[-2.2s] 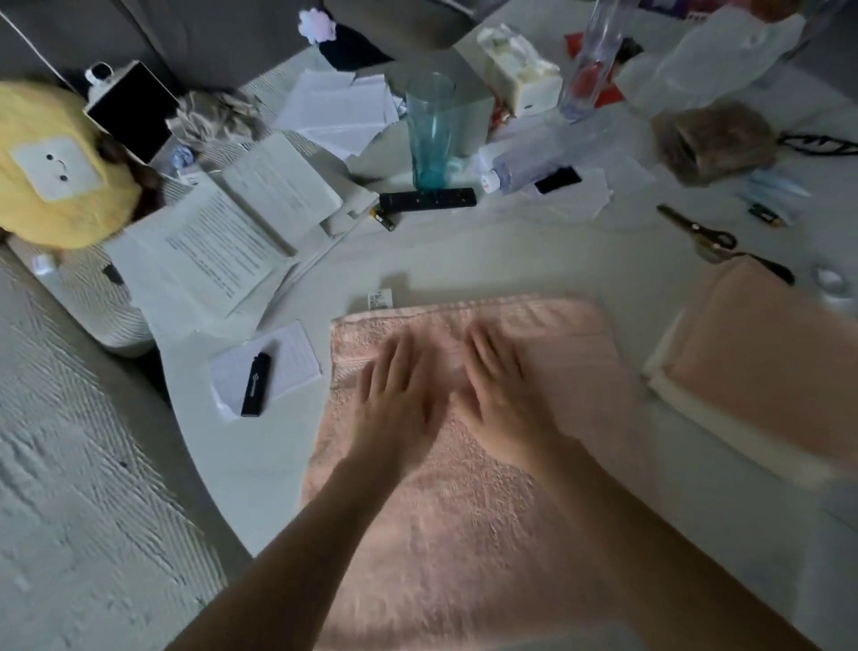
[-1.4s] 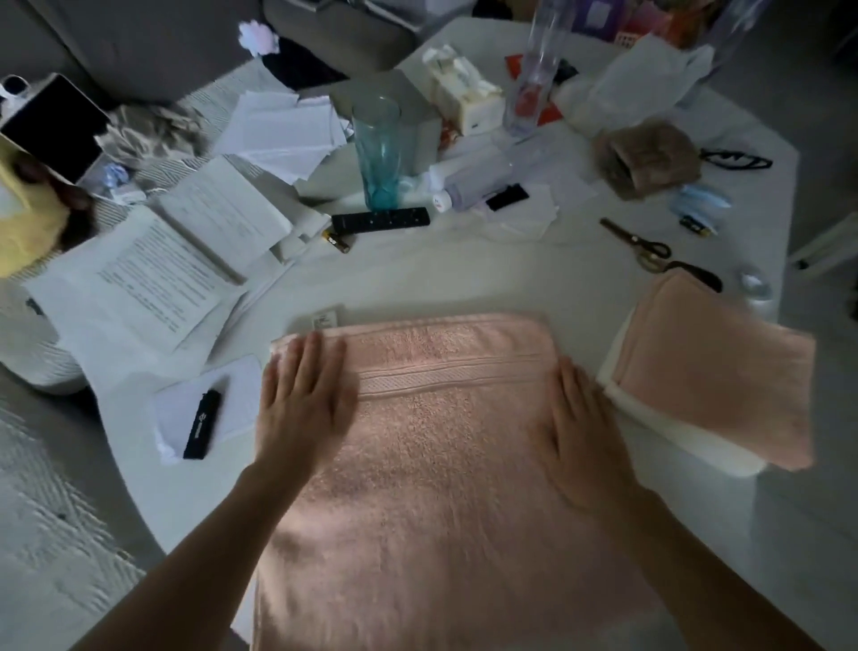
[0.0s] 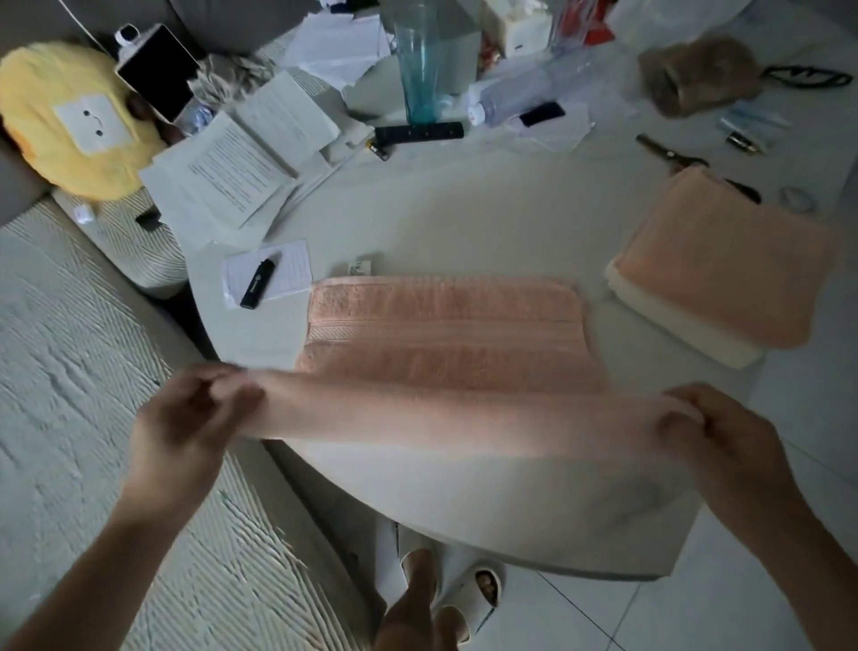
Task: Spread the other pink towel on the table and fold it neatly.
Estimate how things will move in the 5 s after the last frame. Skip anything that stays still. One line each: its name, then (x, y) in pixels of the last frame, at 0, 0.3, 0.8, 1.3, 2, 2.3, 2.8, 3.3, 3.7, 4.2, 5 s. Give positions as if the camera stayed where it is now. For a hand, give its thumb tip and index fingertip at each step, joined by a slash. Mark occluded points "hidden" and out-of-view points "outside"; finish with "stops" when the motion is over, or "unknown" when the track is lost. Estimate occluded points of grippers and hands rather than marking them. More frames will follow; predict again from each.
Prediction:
pink towel with white tag: (449, 383) (444, 328) (440, 340) (440, 340) (443, 340) (426, 359) (437, 412) (442, 457) (445, 373) (452, 347) (450, 348)
left hand: (258, 390)/(248, 381) (296, 261)/(299, 263) (414, 364)/(415, 305) (390, 331)/(387, 286) (351, 293)/(352, 275) (339, 390)/(324, 367) (361, 493)/(339, 458) (363, 613)/(386, 555) (380, 396)/(366, 388) (413, 293)/(421, 271) (428, 282)/(420, 290)
right hand: (656, 417)/(645, 418) (578, 270)/(576, 275) (392, 348)/(406, 296) (440, 313)/(471, 273) (564, 379)/(606, 399) (549, 299)/(581, 288) (508, 545)/(502, 486) (503, 610)/(503, 557) (506, 427)/(512, 426) (515, 302)/(519, 271) (495, 299)/(509, 300)

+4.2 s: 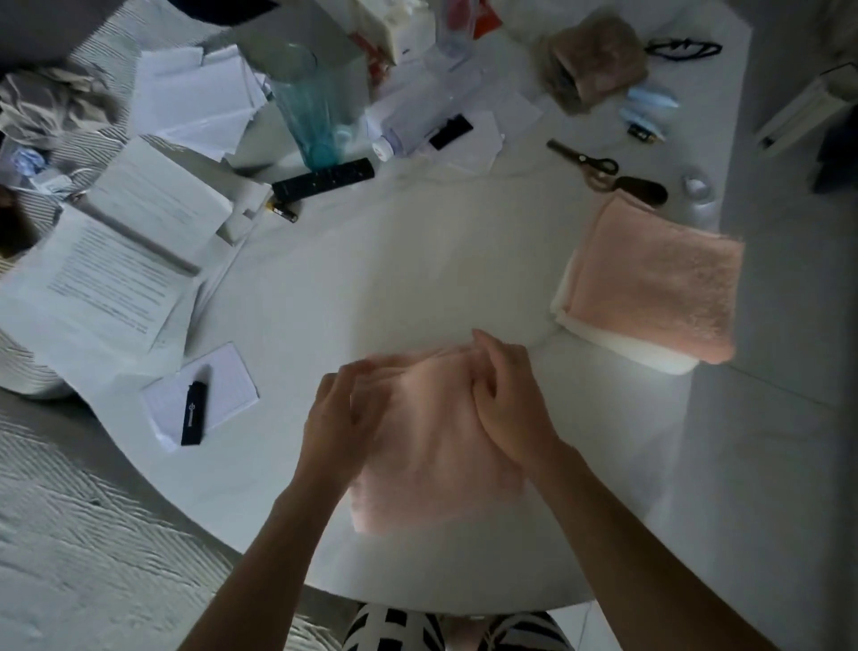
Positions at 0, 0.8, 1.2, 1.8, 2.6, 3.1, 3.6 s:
pink towel with white tag: (432, 440) (434, 456) (434, 454) (432, 458) (434, 443) (431, 444) (561, 371)
left hand: (377, 396)/(379, 369) (393, 391)/(385, 398) (403, 396)/(398, 389) (397, 404)/(386, 395) (375, 386)/(384, 367) (362, 421)/(362, 443) (472, 327)/(485, 344)
right hand: (479, 373)/(474, 336) (464, 388)/(476, 382) (464, 391)/(466, 380) (468, 398)/(474, 388) (479, 378)/(487, 366) (496, 425)/(496, 449) (649, 351)/(621, 371)

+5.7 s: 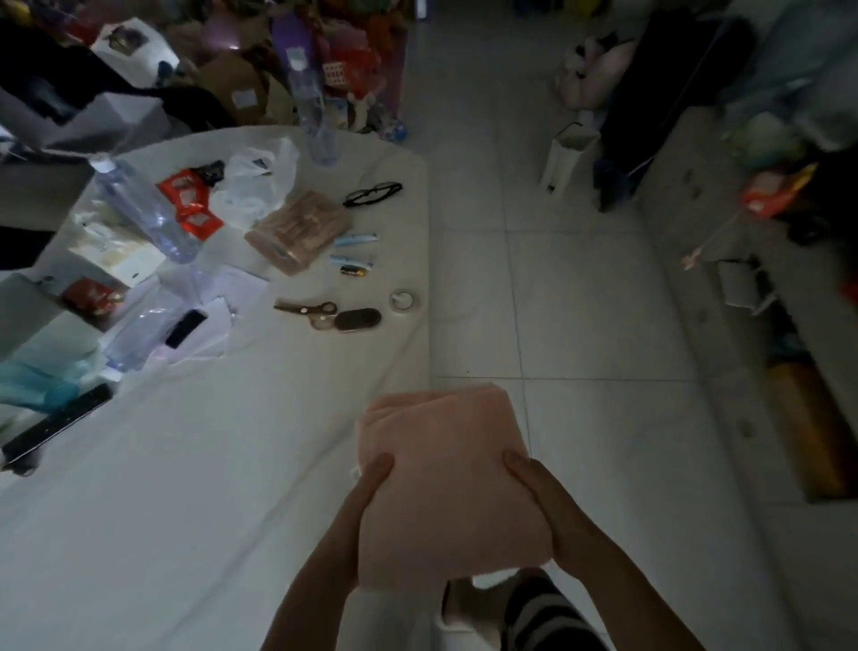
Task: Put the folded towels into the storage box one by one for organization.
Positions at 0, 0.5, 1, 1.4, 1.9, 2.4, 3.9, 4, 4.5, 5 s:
pink towel with white tag: hidden (668, 353) (697, 214) (635, 82) (501, 0) outside outside outside (3, 155) outside
peach folded towel: hidden (666, 257) (672, 146) (614, 29) outside outside outside outside (15, 178) (15, 178)

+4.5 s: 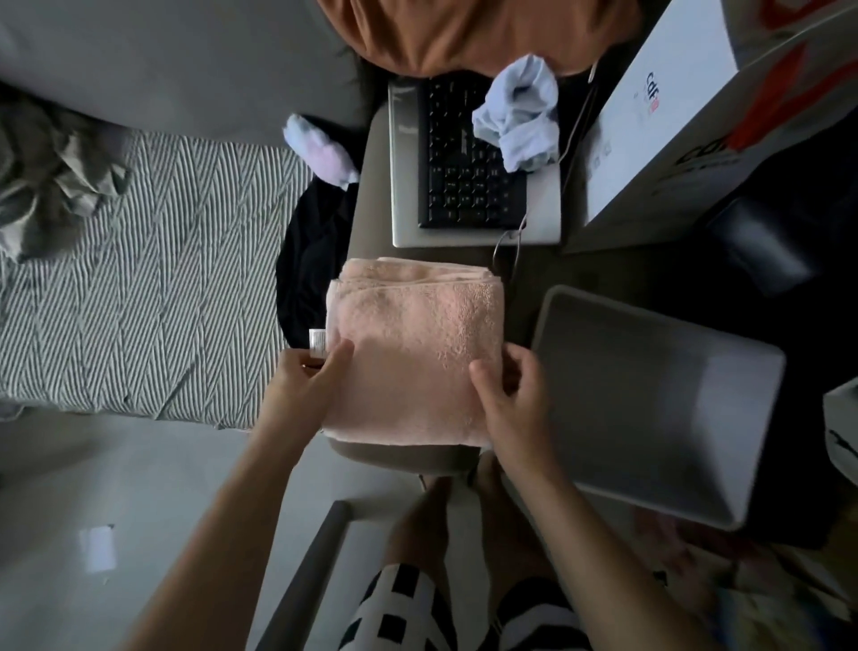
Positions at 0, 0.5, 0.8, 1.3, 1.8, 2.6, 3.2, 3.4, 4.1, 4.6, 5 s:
pink towel with white tag: (413, 360) (419, 376) (529, 436) (578, 401) (567, 401) (565, 407) (596, 410) stops
peach folded towel: (409, 270) (409, 270) (409, 270) (409, 270) (409, 270) (409, 270) (409, 270) (427, 350) (512, 411) (497, 405) (495, 404)
white folded towel: hidden hidden (493, 333) (493, 333) (493, 333) (493, 333) (493, 333) (493, 333) (493, 333) (493, 333) (402, 320)
left hand: (347, 340)/(326, 362) (367, 348)/(365, 359) (514, 435)/(484, 420) (553, 417)/(527, 375) (578, 379)/(585, 345) (565, 361)/(553, 353) (416, 368)/(416, 332) (376, 353)/(333, 350) (459, 398)/(426, 385) (418, 409)/(426, 394) (381, 384)/(386, 367)
right hand: (473, 363)/(492, 345) (487, 381)/(481, 371) (596, 433)/(582, 428) (611, 420)/(610, 413) (610, 423)/(607, 435) (628, 383)/(616, 378) (527, 381)/(514, 360) (485, 363)/(480, 358) (567, 433)/(558, 424) (536, 434)/(530, 414) (535, 410)/(536, 394)

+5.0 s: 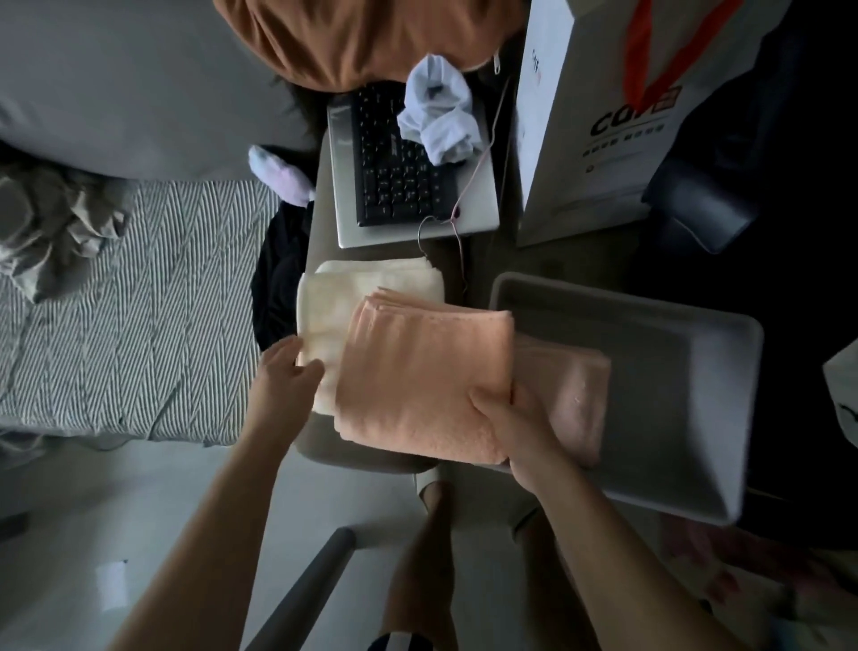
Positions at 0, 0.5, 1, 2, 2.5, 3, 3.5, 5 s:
peach folded towel: (425, 380) (578, 425) (668, 436) (648, 420) stops
white folded towel: (351, 315) (363, 332) stops
left hand: (316, 369)/(325, 355) (533, 414)/(508, 411) (622, 428)/(616, 394) (580, 423)/(586, 405) (605, 412)/(603, 413) (627, 449)/(610, 404) (598, 434)/(600, 429) (602, 436)/(605, 411)
right hand: (471, 385)/(476, 372) (629, 432)/(610, 410) (719, 461)/(729, 445) (608, 400)/(608, 404) (616, 405)/(616, 416) (631, 373)/(617, 346) (637, 364)/(651, 373) (681, 458)/(673, 453)

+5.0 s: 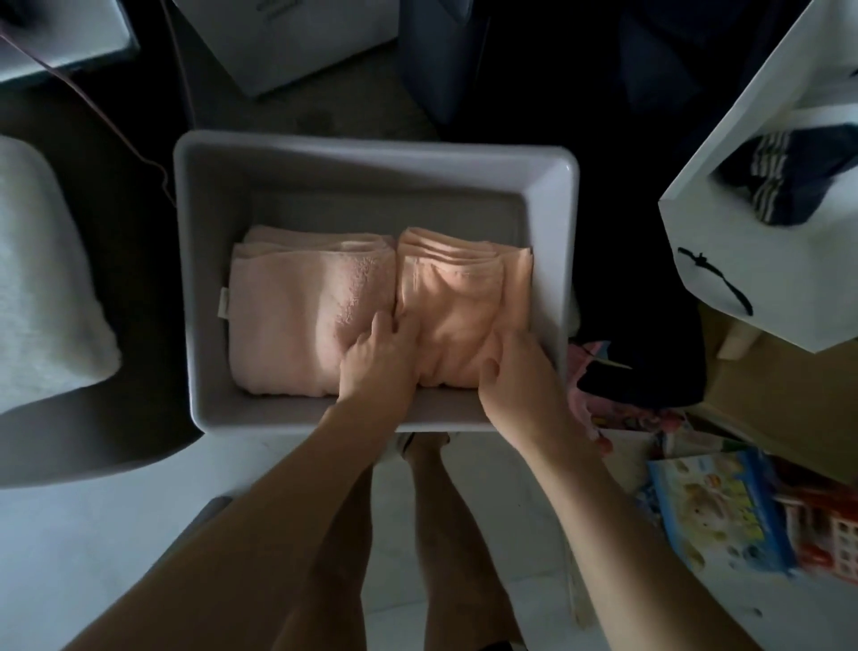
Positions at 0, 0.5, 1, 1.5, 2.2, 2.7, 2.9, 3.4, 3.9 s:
white folded towel: (43, 275) (43, 275) (43, 275) (43, 275) outside (323, 299) (328, 304) (317, 310) (311, 308)
left hand: (407, 351)/(412, 317) (386, 359)/(409, 326) (379, 330)/(353, 271) (365, 338)/(361, 292) outside (213, 354)/(216, 308) (248, 385)/(224, 291) (246, 382)/(253, 299) (271, 355)/(250, 284)
right hand: (497, 358)/(492, 352) (456, 333)/(472, 324) (391, 331)/(408, 269) (379, 347)/(400, 293) (14, 344)/(68, 326) (366, 376)/(369, 355) (372, 356)/(379, 341) (380, 360)/(411, 306) (386, 335)/(420, 285)

